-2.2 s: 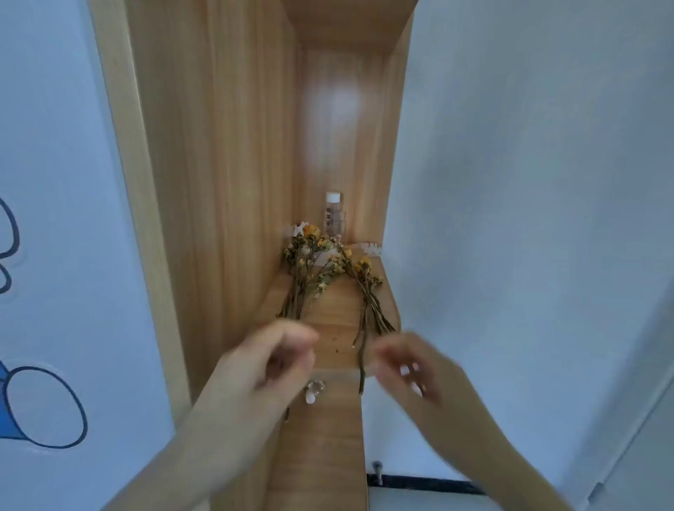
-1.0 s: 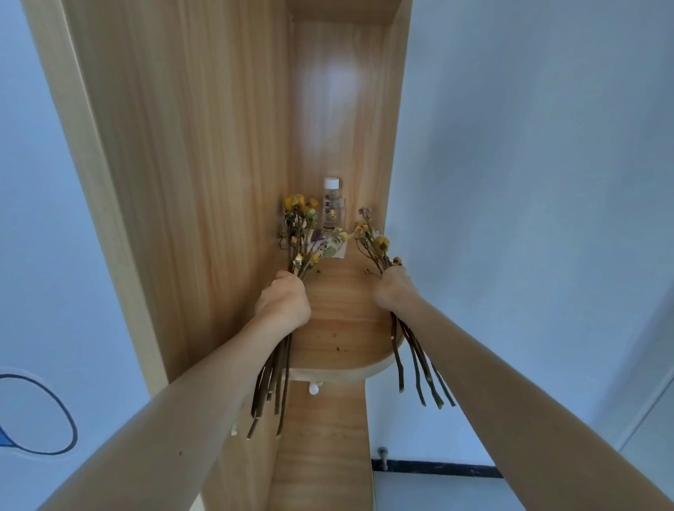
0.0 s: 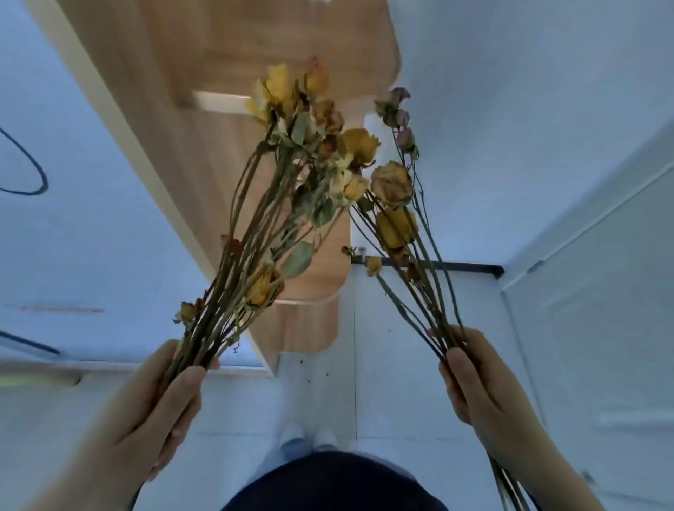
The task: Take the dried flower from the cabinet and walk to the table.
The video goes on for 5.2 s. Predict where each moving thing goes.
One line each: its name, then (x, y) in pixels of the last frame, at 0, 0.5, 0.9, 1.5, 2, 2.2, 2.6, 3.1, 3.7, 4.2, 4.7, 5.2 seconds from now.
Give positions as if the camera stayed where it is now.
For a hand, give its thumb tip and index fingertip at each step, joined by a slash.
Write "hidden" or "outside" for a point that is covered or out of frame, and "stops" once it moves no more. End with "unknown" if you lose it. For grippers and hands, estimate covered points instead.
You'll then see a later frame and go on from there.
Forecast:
large bunch of dried yellow roses: (234, 276) (232, 375) (250, 374) (302, 405) outside outside outside hidden hidden hidden hidden hidden
small bunch of dried yellow and pink roses: (427, 295) (377, 375) (370, 396) (424, 500) outside outside hidden hidden hidden hidden hidden hidden
left hand: (197, 349)/(218, 360) (217, 427)/(221, 439) (234, 410)/(235, 424) (279, 429)/(273, 440) outside outside outside unknown
right hand: (447, 340)/(431, 347) (405, 417)/(394, 424) (390, 437)/(381, 443) outside outside outside unknown

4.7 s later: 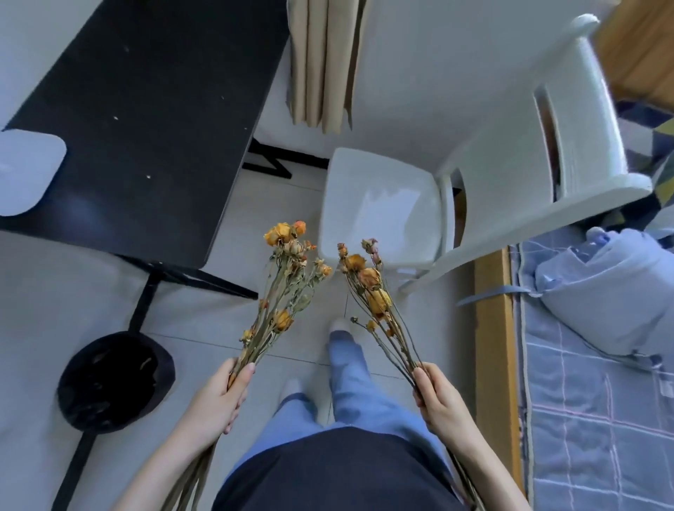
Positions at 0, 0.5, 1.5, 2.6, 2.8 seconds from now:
large bunch of dried yellow roses: (259, 335) (273, 229) (158, 131) outside (178, 0)
small bunch of dried yellow and pink roses: (396, 337) (400, 206) (278, 105) outside outside
left hand: (253, 365)/(253, 378) (278, 251)/(279, 266) (164, 148)/(174, 164) (173, 6)/(185, 15) (194, 4)/(204, 13)
right hand: (415, 370)/(409, 386) (420, 221)/(425, 238) (300, 114)/(303, 124) outside outside

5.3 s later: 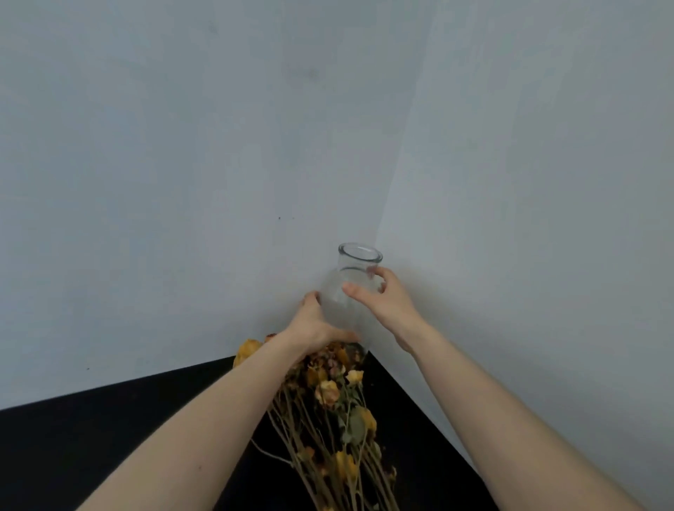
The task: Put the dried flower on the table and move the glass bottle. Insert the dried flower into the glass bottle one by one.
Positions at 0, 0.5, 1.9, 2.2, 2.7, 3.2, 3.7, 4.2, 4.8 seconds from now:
glass bottle with dried petals: (348, 300) (361, 249) outside outside outside stops
dried rose with large yellow bloom: hidden hidden hidden hidden hidden hidden outside (391, 467) (437, 479)
left hand: (361, 336)/(317, 292) (379, 278)/(330, 236) unknown
right hand: (342, 282)/(365, 268) (355, 212)/(381, 197) unknown

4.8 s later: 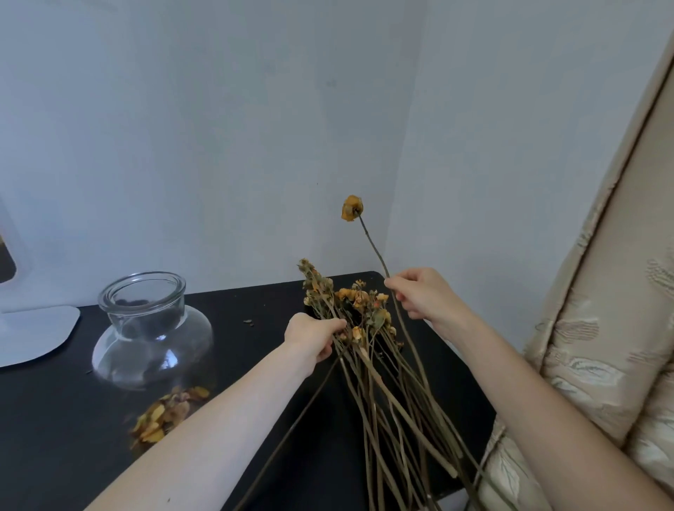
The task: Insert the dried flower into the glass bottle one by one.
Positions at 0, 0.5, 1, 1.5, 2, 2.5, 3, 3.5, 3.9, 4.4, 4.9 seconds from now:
dried rose with large yellow bloom: (402, 321) (401, 336) (404, 338) (375, 280) (238, 101) (226, 99) (193, 244) (174, 262) stops
thin dried stem with small red-orange bud: (321, 381) (322, 404) (314, 399) (270, 304) outside (132, 275) (150, 310) stops
branched dried rose stem with leaves: hidden hidden hidden hidden hidden hidden hidden (331, 383) (331, 383) (338, 387) (332, 360)
left hand: (344, 325)/(336, 329) (339, 363)/(321, 389) (334, 370)/(325, 386) (288, 253)/(288, 268) outside (125, 243)/(133, 256) (114, 275)/(105, 268) (296, 415)/(290, 418) (338, 373)/(327, 386) (340, 385)/(338, 397) (330, 346)/(335, 364)
right hand: (386, 280)/(387, 290) (379, 293)/(378, 300) (381, 293)/(380, 302) (367, 240)/(362, 249) (242, 80)/(248, 89) (232, 98)/(227, 105) (187, 237)/(188, 242) (275, 267)/(273, 268) (370, 372)/(375, 377) (352, 396)/(363, 400) (362, 389)/(375, 400)

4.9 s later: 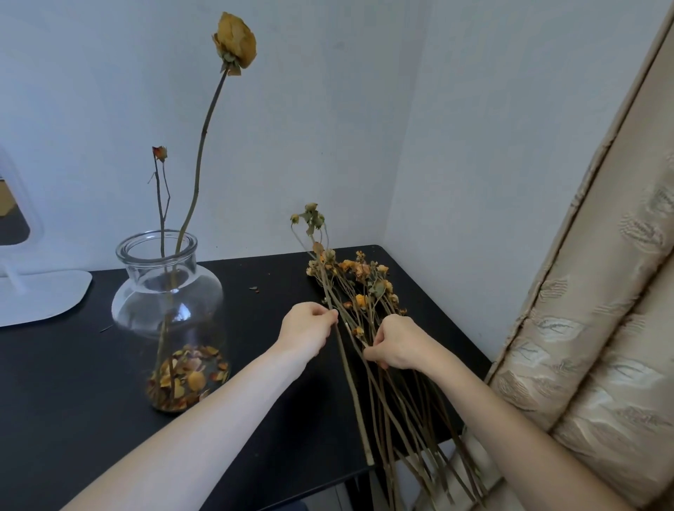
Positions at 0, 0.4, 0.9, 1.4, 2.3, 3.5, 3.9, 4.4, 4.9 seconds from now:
branched dried rose stem with leaves: (335, 321) (327, 287) (321, 285) (308, 295) (308, 271) (72, 118) (118, 204) (129, 218) (129, 218)
short forked dried stem with pale bud: (379, 369) (386, 325) (376, 335) (382, 332) (366, 284) (268, 162) (234, 179) (201, 232) (180, 295)
left hand: (333, 308)/(338, 325) (327, 280)/(332, 293) (322, 278)/(325, 291) (308, 287)/(312, 299) (309, 271)/(313, 283) (88, 126)/(98, 142) (139, 217)/(137, 219) (107, 244)/(110, 247) (100, 295)/(101, 316)
right hand: (363, 349)/(375, 359) (374, 293)/(385, 306) (351, 290)/(362, 292) (362, 281)/(365, 277) (371, 213)/(368, 211) (316, 55)/(310, 51) (274, 77)/(265, 73) (207, 172)/(205, 175) (171, 228)/(185, 218)

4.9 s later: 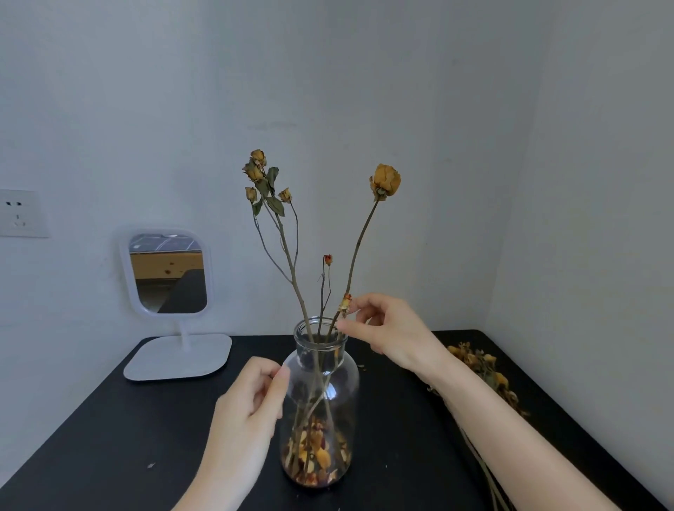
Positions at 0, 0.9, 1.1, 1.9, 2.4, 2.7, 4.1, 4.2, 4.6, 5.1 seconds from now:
long dried stem with clustered pale buds: hidden (474, 439) (473, 445) (449, 435) (435, 438) (425, 439) (410, 441) (412, 439) (415, 425) (426, 388)
dried stem with orange rosebud: hidden hidden hidden (502, 437) (502, 444) (501, 436) (478, 391) (478, 377) (480, 355) (487, 326)
left hand: (287, 372)/(288, 390) (473, 424)/(459, 447) (469, 435)/(465, 453) (443, 395)/(443, 413) (436, 396)/(434, 413) (427, 400)/(424, 417) (410, 407)/(406, 426) (411, 406)/(409, 425) (415, 392)/(417, 411) (431, 358)/(435, 380)
right hand: (335, 320)/(340, 310) (485, 419)/(494, 420) (486, 433)/(496, 439) (495, 416)/(505, 435) (493, 420)/(502, 439) (492, 410)/(505, 432) (465, 364)/(469, 381) (469, 355)/(471, 372) (479, 323)/(475, 333) (495, 294)/(485, 299)

